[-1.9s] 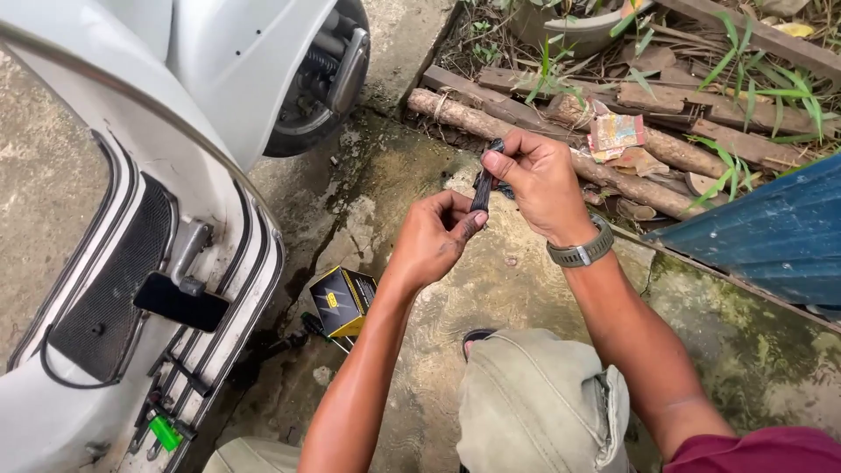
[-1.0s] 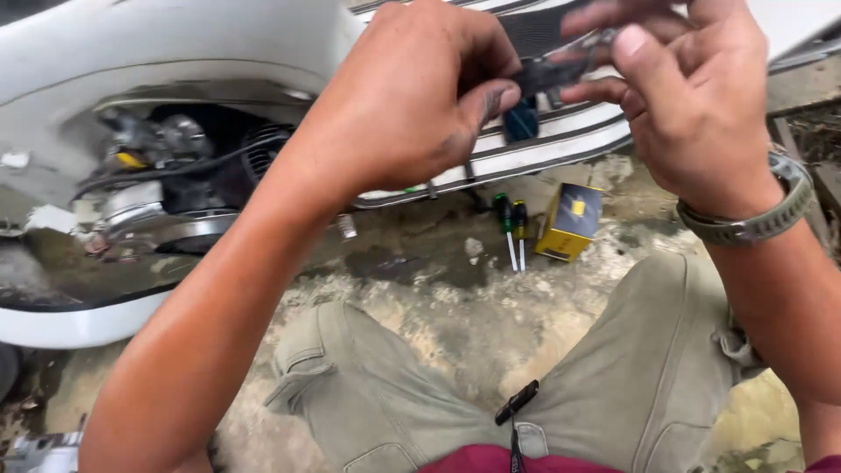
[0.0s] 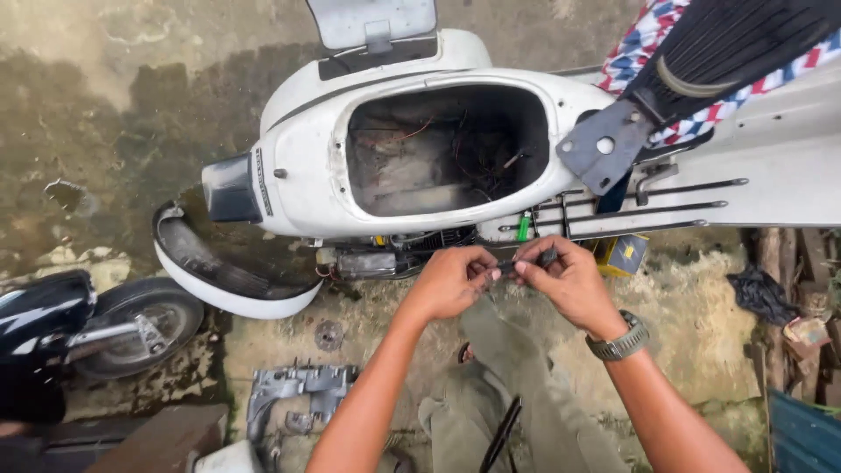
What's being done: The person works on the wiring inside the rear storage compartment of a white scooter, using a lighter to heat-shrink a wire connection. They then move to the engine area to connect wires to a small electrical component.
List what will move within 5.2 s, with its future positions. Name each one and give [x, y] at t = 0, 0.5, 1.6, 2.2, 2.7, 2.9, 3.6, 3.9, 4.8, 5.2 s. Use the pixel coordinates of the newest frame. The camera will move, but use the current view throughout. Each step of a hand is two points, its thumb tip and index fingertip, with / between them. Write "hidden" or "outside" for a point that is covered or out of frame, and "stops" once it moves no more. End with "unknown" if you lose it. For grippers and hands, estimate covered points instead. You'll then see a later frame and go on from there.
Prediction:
small black lighter: [527, 263] [549, 174] [469, 132] [470, 136] [472, 134] [471, 134] [466, 131] [461, 134] [479, 127] [469, 130]
thin black wires: [460, 142] [460, 142] [471, 151] [473, 149] [475, 147] [476, 148] [472, 144] [471, 146] [473, 137] [469, 136]
left hand: [498, 274]/[491, 267] [430, 154]/[431, 159] [465, 147]/[469, 151] [470, 142]/[472, 148] [469, 146]/[472, 149] [469, 143]/[471, 146] [467, 138]/[469, 145] [466, 139]/[471, 144] [467, 131]/[470, 136] [461, 129]/[465, 135]
right hand: [523, 257]/[524, 250] [545, 173]/[543, 168] [469, 139]/[475, 126] [464, 137]/[473, 133] [464, 135]/[470, 135] [466, 134]/[467, 142] [462, 133]/[474, 127] [459, 136]/[468, 131] [468, 128]/[477, 129] [458, 132]/[471, 125]

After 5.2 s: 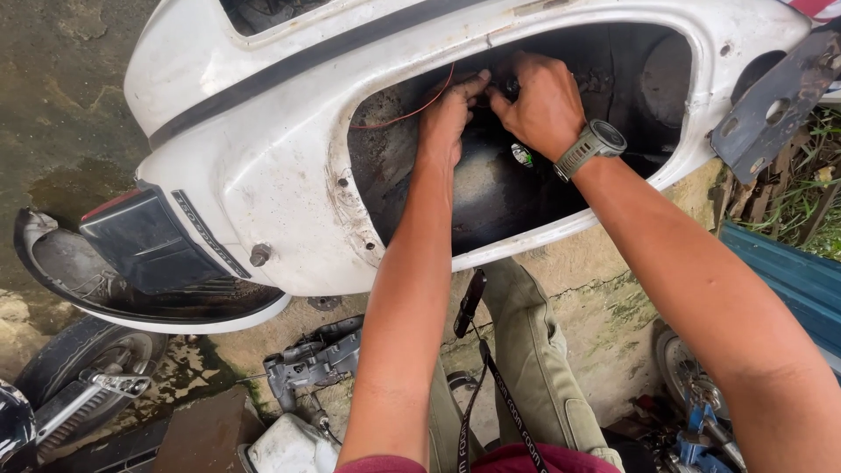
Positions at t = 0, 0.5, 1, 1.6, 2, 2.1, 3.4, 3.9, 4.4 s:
left hand: [486, 75]/[483, 75] [483, 80]/[482, 82] [476, 79]/[484, 72] [482, 83]/[478, 82] [479, 84]/[479, 82] [480, 83]/[480, 81] [495, 88]/[481, 89] [485, 93]/[476, 84] [488, 94]/[475, 88]
right hand: [493, 92]/[512, 76] [494, 95]/[508, 81] [498, 88]/[507, 78] [497, 88]/[499, 87] [524, 54]/[525, 65] [537, 44]/[527, 67] [506, 70]/[501, 64] [519, 61]/[522, 75] [500, 75]/[502, 73]

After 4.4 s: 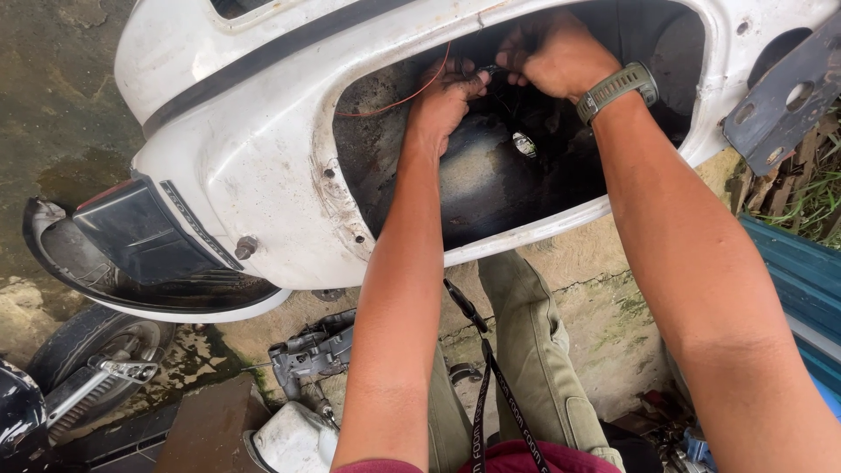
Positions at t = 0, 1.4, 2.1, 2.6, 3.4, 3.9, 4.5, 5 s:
thin black wires: [493, 71] [479, 78] [475, 88] [476, 83] [478, 77] [477, 76] [476, 74] [471, 90]
left hand: [487, 79]/[474, 73] [475, 79]/[471, 73] [470, 72]/[462, 67] [476, 74]/[464, 69] [472, 72]/[465, 64] [469, 74]/[462, 67] [468, 70]/[463, 65] [470, 67]/[460, 66]
right hand: [499, 58]/[501, 57] [492, 77]/[492, 73] [484, 103]/[479, 98] [499, 101]/[504, 105] [487, 73]/[493, 92] [503, 63]/[491, 63] [487, 72]/[492, 60] [479, 98]/[486, 89]

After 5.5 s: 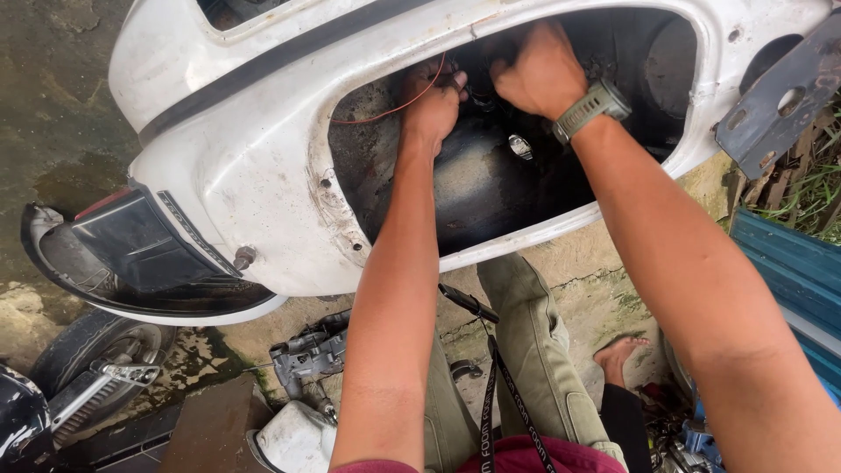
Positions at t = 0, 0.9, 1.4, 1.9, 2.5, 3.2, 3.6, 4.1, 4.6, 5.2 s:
right hand: [500, 68]/[522, 61] [470, 77]/[465, 75] [477, 73]/[476, 63] [474, 101]/[475, 93] [495, 76]/[508, 80] [477, 66]/[492, 78] [481, 89]/[478, 85] [473, 102]/[475, 100] [473, 96]/[472, 95] [476, 55]/[510, 56]

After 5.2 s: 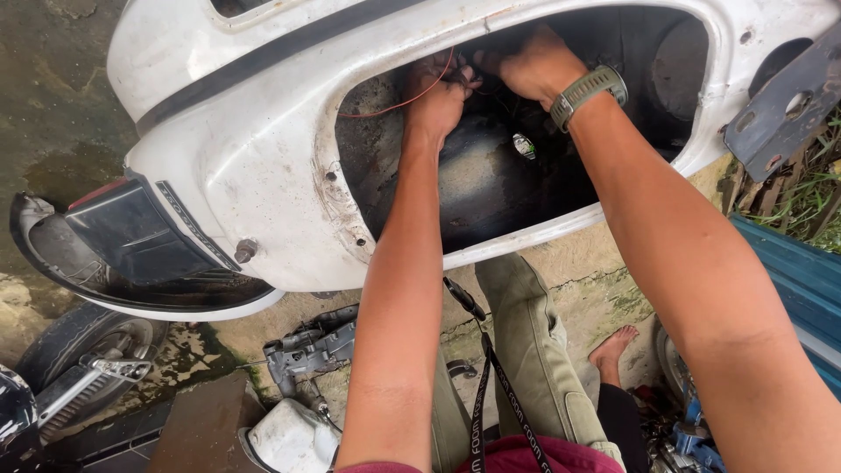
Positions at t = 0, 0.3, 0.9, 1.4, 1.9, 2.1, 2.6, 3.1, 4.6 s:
left hand: [468, 70]/[465, 65] [466, 70]/[463, 68] [470, 64]/[465, 67] [478, 83]/[468, 69] [477, 76]/[474, 57] [477, 75]/[473, 55] [460, 67]/[455, 66] [475, 72]/[477, 78] [475, 88]/[475, 75]
right hand: [482, 52]/[516, 54] [485, 58]/[490, 59] [477, 93]/[476, 90] [510, 80]/[490, 84] [498, 87]/[503, 78] [489, 89]/[500, 74] [494, 80]/[501, 72] [486, 84]/[491, 76] [492, 79]/[493, 77]

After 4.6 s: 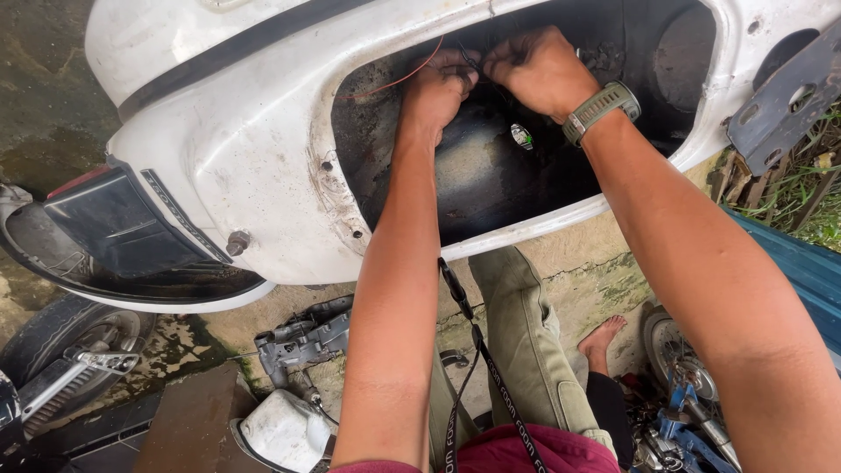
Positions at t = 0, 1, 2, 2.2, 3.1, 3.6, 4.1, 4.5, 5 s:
left hand: [473, 76]/[474, 62] [469, 53]/[474, 51] [467, 59]/[479, 71] [481, 56]/[481, 76] [469, 62]/[467, 59] [468, 61]/[472, 71] [471, 42]/[478, 54] [470, 52]/[457, 42] [472, 48]/[475, 55]

